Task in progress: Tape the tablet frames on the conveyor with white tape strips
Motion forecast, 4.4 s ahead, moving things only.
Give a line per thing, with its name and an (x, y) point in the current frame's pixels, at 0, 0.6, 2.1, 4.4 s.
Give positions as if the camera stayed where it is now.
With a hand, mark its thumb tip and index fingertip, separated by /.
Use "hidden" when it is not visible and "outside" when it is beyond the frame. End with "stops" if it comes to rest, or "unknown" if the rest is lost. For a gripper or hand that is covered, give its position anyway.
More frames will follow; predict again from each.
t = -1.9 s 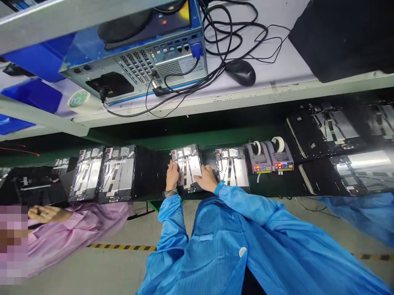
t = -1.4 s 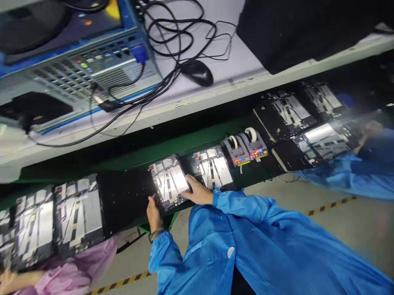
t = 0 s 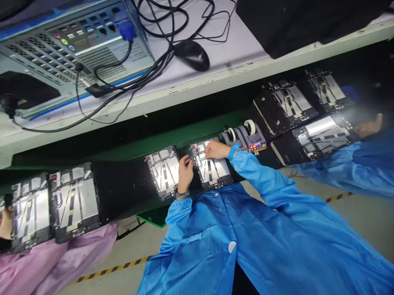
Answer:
left hand: (191, 160)/(189, 155) (193, 157)/(192, 154) (196, 159)/(194, 154) (219, 174)/(217, 162)

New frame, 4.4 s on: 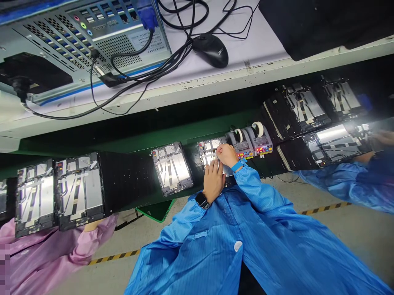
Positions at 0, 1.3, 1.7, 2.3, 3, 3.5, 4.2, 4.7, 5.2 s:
white tape strip: hidden (263, 155) hidden hidden (218, 143) (217, 142) (215, 142) (216, 142) hidden
white tape strip: hidden hidden hidden hidden (220, 120) (212, 121) (214, 129) (222, 119) (202, 138)
left hand: (225, 174)/(223, 162) (201, 156)/(199, 150) (200, 156)/(199, 150) (204, 154)/(197, 146) (221, 146)/(216, 137) (221, 145)/(215, 138) (221, 145)/(215, 138) (222, 146)/(215, 138) (193, 144)/(192, 137)

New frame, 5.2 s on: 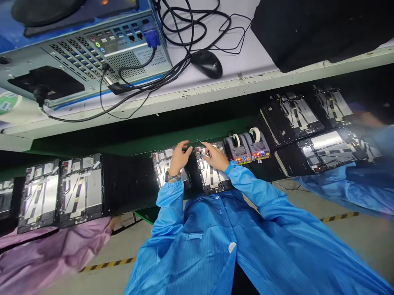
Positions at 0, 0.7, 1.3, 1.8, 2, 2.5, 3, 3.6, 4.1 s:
white tape strip: (200, 142) (194, 149) (201, 147) (199, 157) (200, 158) (200, 158) (199, 157) stops
left hand: (192, 147)/(190, 141) (199, 156)/(196, 151) (199, 155)/(196, 150) (198, 156)/(196, 149) (198, 156)/(196, 149) (198, 156)/(197, 150) stops
right hand: (206, 158)/(202, 143) (202, 152)/(192, 147) (203, 154)/(201, 148) (207, 157)/(201, 155) (207, 157)/(200, 155) (208, 158)/(201, 156) (209, 155)/(201, 155) (208, 157)/(203, 158) (208, 161)/(199, 155)

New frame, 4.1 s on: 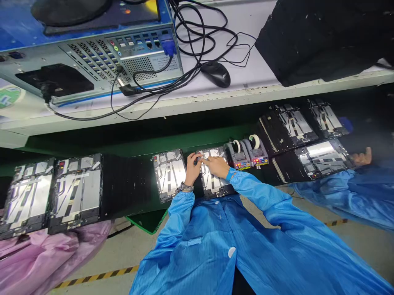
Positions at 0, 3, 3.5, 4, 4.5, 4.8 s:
stack of tablet frames: (169, 175) (159, 137) (154, 133) stops
white tape strip: hidden hidden (240, 173) (243, 174) (239, 176) (208, 162)
right hand: (210, 165)/(201, 160) (171, 133)/(177, 130) (256, 173)/(255, 175) (244, 174)/(244, 177) (245, 177)/(242, 175) (213, 166)/(211, 163)

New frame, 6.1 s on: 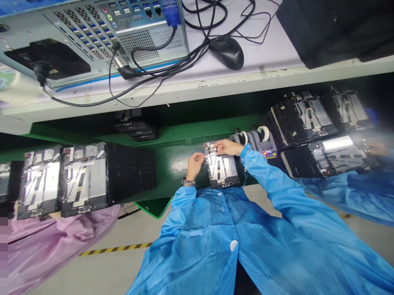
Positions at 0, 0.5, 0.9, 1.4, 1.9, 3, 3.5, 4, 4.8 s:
left hand: (205, 156)/(204, 156) (206, 155)/(204, 156) (204, 153)/(204, 155) (205, 154)/(204, 156) (208, 155)/(204, 156) (204, 159)/(201, 157) (204, 156)/(204, 156) (228, 174)/(228, 163) (227, 174)/(227, 162)
right hand: (215, 156)/(213, 150) (216, 155)/(213, 149) (216, 155)/(212, 149) (215, 156)/(212, 149) (214, 156)/(212, 150) (221, 156)/(217, 151) (220, 155)/(217, 149) (221, 154)/(219, 149) (224, 154)/(220, 147)

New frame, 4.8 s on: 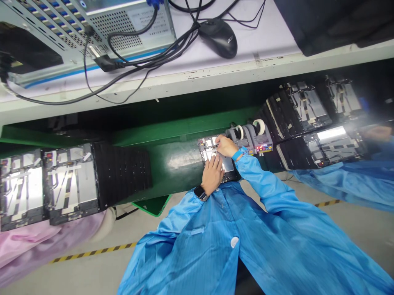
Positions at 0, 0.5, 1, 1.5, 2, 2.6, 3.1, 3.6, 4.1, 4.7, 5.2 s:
white tape strip: hidden hidden (262, 154) (260, 154) hidden hidden (217, 140) stops
white tape strip: hidden hidden hidden hidden (267, 155) (251, 125) (225, 116) (220, 115) (217, 125) (215, 121) (237, 114)
left hand: (224, 170)/(223, 158) (223, 170)/(223, 159) (214, 167)/(210, 154) (215, 166)/(211, 155) (220, 156)/(219, 148) (222, 142)/(218, 134) stops
right hand: (220, 150)/(216, 143) (218, 148)/(222, 138) (264, 154)/(264, 159) (262, 156)/(263, 158) (260, 154)/(266, 157) (237, 142)/(250, 129) (225, 140)/(228, 117) (224, 140)/(223, 118) (226, 142)/(218, 127) (223, 142)/(216, 125) (227, 136)/(236, 116)

